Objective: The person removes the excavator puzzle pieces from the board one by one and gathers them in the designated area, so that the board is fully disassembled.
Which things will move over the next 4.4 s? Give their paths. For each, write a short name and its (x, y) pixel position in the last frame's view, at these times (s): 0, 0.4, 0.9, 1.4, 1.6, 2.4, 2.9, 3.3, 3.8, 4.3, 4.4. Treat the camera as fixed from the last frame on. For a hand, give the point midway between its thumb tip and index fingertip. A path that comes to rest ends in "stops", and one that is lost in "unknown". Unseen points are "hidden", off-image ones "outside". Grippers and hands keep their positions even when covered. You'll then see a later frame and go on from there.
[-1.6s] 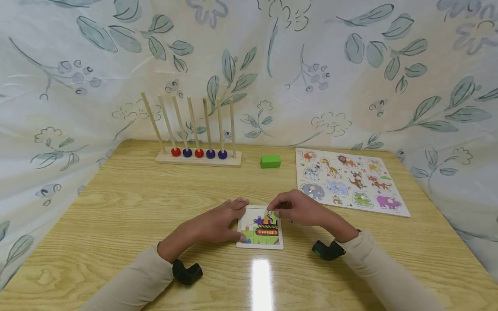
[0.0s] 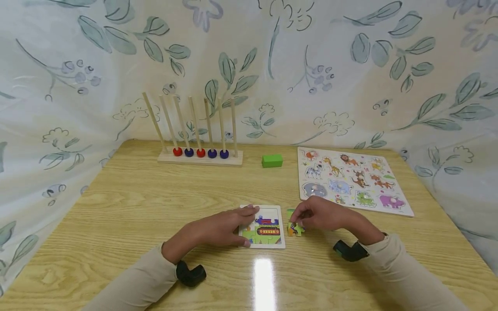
right hand: (298, 225) (297, 221) (285, 216) (270, 218) (268, 218) (265, 217) (266, 217) (265, 215) (265, 216) stops

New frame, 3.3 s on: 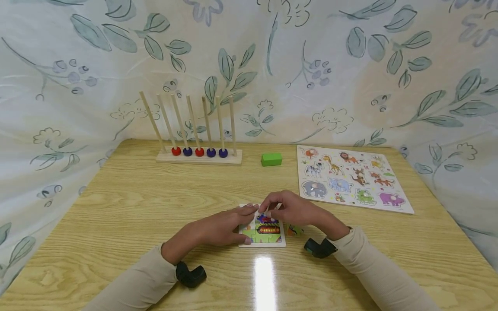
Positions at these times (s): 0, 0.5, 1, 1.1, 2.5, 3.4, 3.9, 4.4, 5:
blue and red jigsaw piece: (263, 221) (264, 221) (264, 222) (265, 222) (291, 223) (309, 228) stops
right hand: (265, 214) (264, 216) (264, 219) (264, 219) (291, 218) (310, 222) stops

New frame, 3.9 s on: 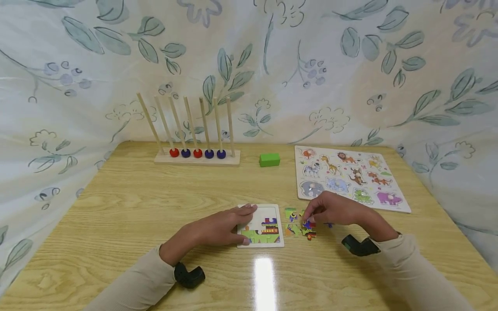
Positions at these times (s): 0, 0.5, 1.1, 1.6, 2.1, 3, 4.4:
right hand: (310, 221) (309, 222) (309, 223) (305, 218) (287, 214) (271, 211) (269, 217)

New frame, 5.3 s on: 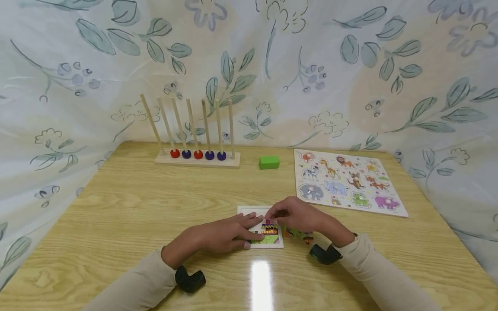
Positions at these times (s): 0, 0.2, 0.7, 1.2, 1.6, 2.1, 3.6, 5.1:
red jigsaw piece with black track: (269, 225) (269, 224) (269, 224) (272, 223) (278, 222) (294, 219) (320, 232) (321, 237)
left hand: (258, 243) (258, 243) (260, 246) (260, 245) (260, 245) (258, 245) (252, 226) (248, 231)
right hand: (271, 222) (271, 222) (271, 222) (272, 219) (279, 218) (296, 217) (324, 229) (309, 224)

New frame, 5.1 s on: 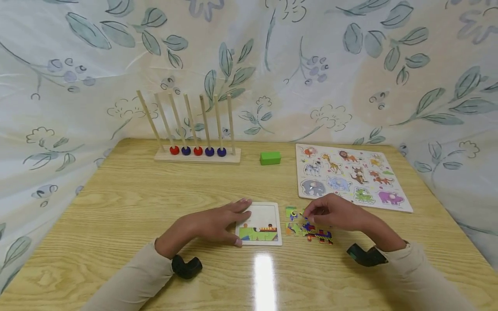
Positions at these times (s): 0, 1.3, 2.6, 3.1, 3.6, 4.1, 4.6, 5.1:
right hand: (310, 221) (256, 224) (254, 225) (251, 223) (250, 226) (249, 227) (253, 222) (255, 221)

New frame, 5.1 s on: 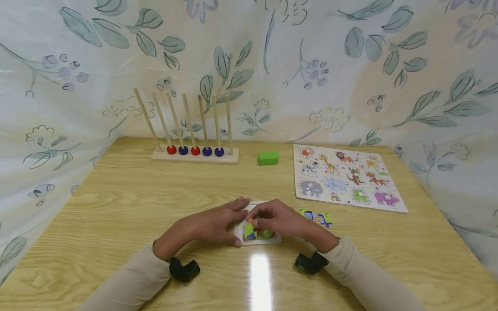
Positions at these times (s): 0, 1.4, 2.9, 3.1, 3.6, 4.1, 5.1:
green jigsaw piece with blue corner: (250, 230) (286, 240) (291, 244) (292, 242) (292, 247) stops
right hand: (251, 223) (288, 234) (291, 237) (291, 234) (291, 230) (277, 227) (258, 226)

